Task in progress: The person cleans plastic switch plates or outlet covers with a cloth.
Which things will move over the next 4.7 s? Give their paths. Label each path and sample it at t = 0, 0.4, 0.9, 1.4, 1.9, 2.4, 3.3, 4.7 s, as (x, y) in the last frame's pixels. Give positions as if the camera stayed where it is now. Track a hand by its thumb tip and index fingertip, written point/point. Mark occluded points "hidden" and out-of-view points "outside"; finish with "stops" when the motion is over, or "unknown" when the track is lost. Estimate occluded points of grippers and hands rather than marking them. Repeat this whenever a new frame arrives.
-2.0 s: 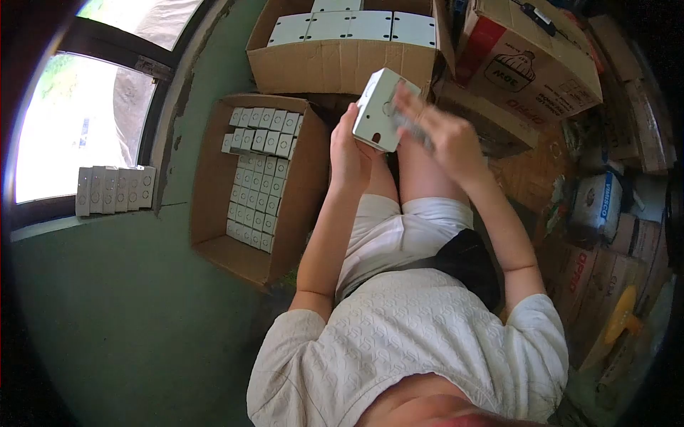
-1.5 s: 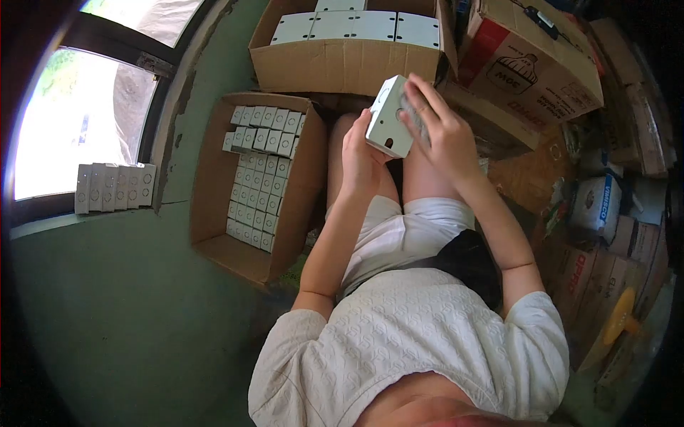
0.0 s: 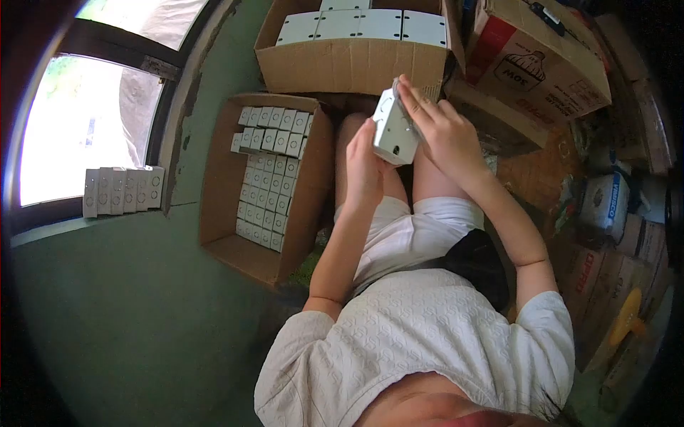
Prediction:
grey cleaning cloth: (406, 109) (397, 108) (402, 76) (395, 120) (440, 141) (455, 100) (446, 100) (439, 136)
white plastic switch box: (394, 128) (393, 114) (384, 100) (375, 95) (409, 107) (407, 106) (418, 114) (424, 120)
left hand: (367, 121)/(386, 117) (360, 112)/(379, 109) (349, 97)/(368, 89) (340, 98)/(360, 85) (413, 134)/(414, 108) (405, 142)/(381, 93) (410, 150)/(407, 104) (409, 165)/(409, 115)
right hand: (423, 123)/(400, 84) (418, 133)/(383, 109) (426, 100)/(400, 58) (418, 135)/(385, 109) (437, 97)/(418, 115) (432, 113)/(445, 86) (441, 125)/(430, 103) (426, 138)/(442, 132)

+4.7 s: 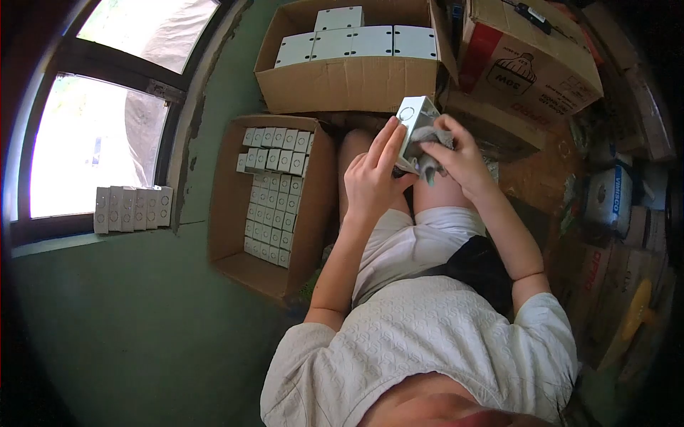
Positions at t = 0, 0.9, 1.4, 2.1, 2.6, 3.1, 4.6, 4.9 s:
grey cleaning cloth: (430, 147) (436, 115) (421, 143) (432, 121) (444, 132) (443, 134) (410, 162) (416, 146)
white plastic switch box: (416, 132) (417, 133) (409, 132) (406, 131) (218, 146) (75, 199) (90, 212) (90, 212)
white plastic switch box: (242, 162) (242, 162) (242, 162) (242, 162) (242, 162) (242, 162) (238, 193) (240, 169)
left hand: (405, 177)/(400, 129) (412, 172)/(400, 127) (411, 164)/(396, 129) (414, 163)/(395, 130) (258, 155)/(211, 162) (84, 189)/(81, 179) (238, 198)/(228, 183) (267, 183)/(236, 167)
right hand: (418, 150)/(433, 143) (427, 134)/(426, 124) (427, 151)/(420, 133) (422, 133)/(421, 104) (441, 137)/(434, 134) (441, 137)/(439, 131) (411, 166)/(413, 146) (421, 148)/(417, 135)

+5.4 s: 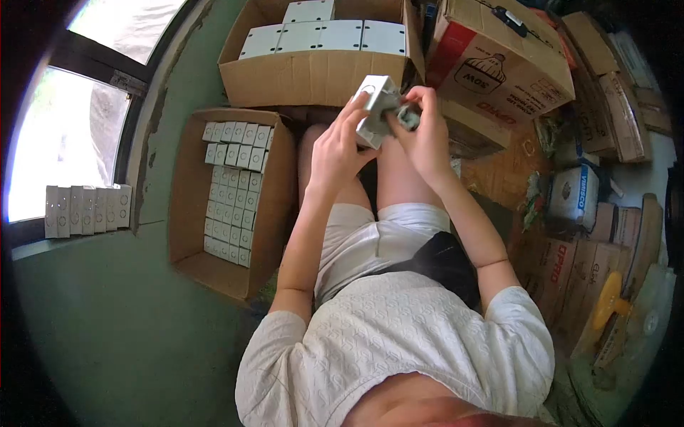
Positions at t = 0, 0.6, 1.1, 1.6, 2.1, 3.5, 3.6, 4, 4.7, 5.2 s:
grey cleaning cloth: (405, 115) (382, 134) (379, 138) (381, 133) (384, 139) (375, 106) (373, 111) (371, 107) (376, 95) (369, 105)
white plastic switch box: (376, 109) (381, 106) (372, 109) (374, 122) (377, 123) (372, 102) (374, 104) (363, 104) (360, 94) (360, 102)
left hand: (376, 147)/(360, 111) (375, 152)/(381, 110) (370, 156)/(372, 113) (370, 165)/(374, 120) (371, 162)/(373, 117) (367, 140)/(360, 100) (362, 140)/(360, 99) (370, 138)/(354, 96) (363, 129)/(360, 85) (362, 133)/(356, 93)
right hand: (391, 114)/(404, 100) (393, 152)/(385, 138) (384, 162)/(374, 139) (394, 149)/(387, 124) (384, 168)/(377, 148) (371, 128)/(369, 117) (372, 139)/(361, 129) (376, 126)/(361, 107) (381, 116)/(374, 93) (381, 123)/(376, 98)

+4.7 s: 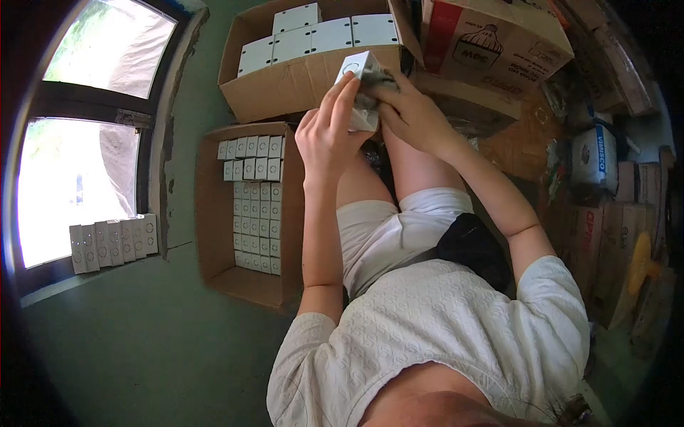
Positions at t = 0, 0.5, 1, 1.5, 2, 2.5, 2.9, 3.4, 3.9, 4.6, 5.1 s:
grey cleaning cloth: (373, 88) (369, 98) (368, 96) (361, 93) (380, 95) (398, 118) (372, 113) (389, 92) (396, 106) (371, 101) (369, 107)
white plastic switch box: (359, 90) (361, 97) (357, 93) (355, 86) (366, 90) (351, 104) (371, 95) (357, 111) (366, 111) (374, 149) (368, 142)
left hand: (367, 123)/(353, 81) (367, 127)/(351, 89) (368, 128)/(348, 88) (354, 122)/(338, 86) (362, 126)/(349, 90) (357, 133)/(340, 98) (324, 110)/(347, 107) (325, 110)/(354, 115) (333, 115)/(352, 112) (361, 128)/(343, 97) (347, 128)/(302, 89)
right hand: (382, 107)/(371, 86) (383, 114)/(374, 90) (372, 130)/(357, 112) (372, 134)/(358, 116) (378, 131)/(366, 117) (395, 145)/(398, 129) (365, 143)/(351, 113) (394, 119)/(368, 82) (399, 106)/(380, 68) (391, 118)/(345, 103) (382, 139)/(344, 117)

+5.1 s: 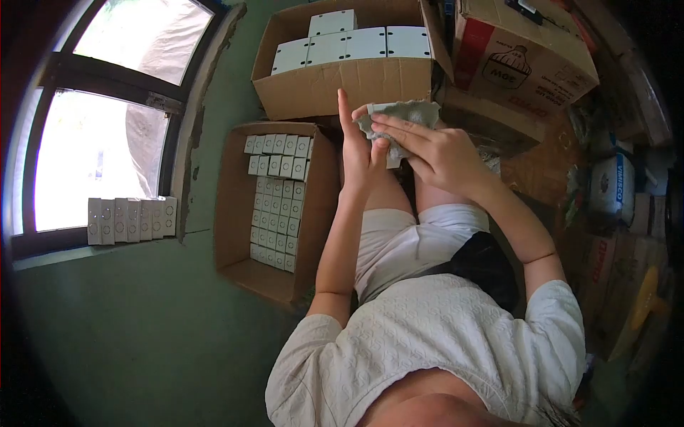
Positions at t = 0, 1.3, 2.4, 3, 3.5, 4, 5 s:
grey cleaning cloth: (400, 120) (391, 125) (380, 141) (391, 104) (402, 110) (388, 120) (369, 136)
white plastic switch box: (395, 153) (395, 130) (381, 111) (383, 133) (399, 125) (366, 121) (355, 125)
left hand: (378, 137)/(337, 94) (363, 117)/(385, 124) (336, 118)/(369, 137) (361, 129)/(374, 145) (397, 148)/(395, 113) (365, 119)/(362, 114) (332, 128)/(345, 118)
right hand: (409, 151)/(375, 127) (402, 151)/(382, 114) (398, 159)/(358, 131) (411, 123)/(381, 82) (420, 125)/(391, 89) (376, 133)/(337, 117) (398, 149)/(368, 116)

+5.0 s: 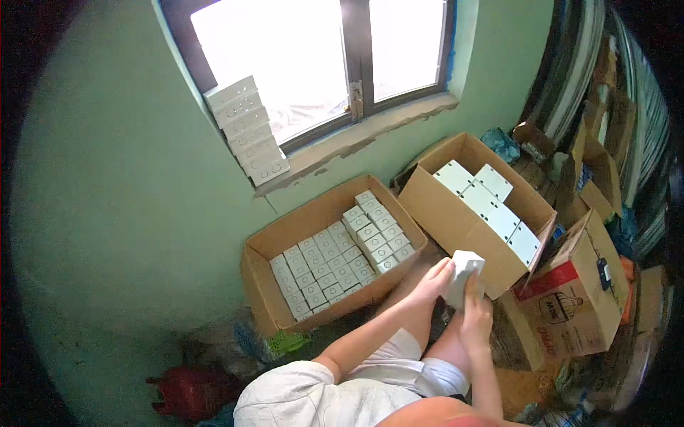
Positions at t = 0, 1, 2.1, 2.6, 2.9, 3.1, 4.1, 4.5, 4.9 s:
grey cleaning cloth: (462, 288) (473, 299) (487, 322) (486, 337) (487, 337) (487, 333) (491, 333) (481, 332) (490, 323)
white plastic switch box: (464, 275) (461, 282) (469, 312) (467, 324) (470, 326) (469, 323) (472, 319) (462, 319) (474, 310)
right hand: (468, 312)/(475, 278) (477, 314)/(476, 283) (474, 322)/(478, 305) (473, 329)/(479, 309) (477, 327)/(480, 312) (477, 325)/(481, 308) (481, 319)/(487, 304) (470, 319)/(472, 309) (483, 311)/(490, 300)

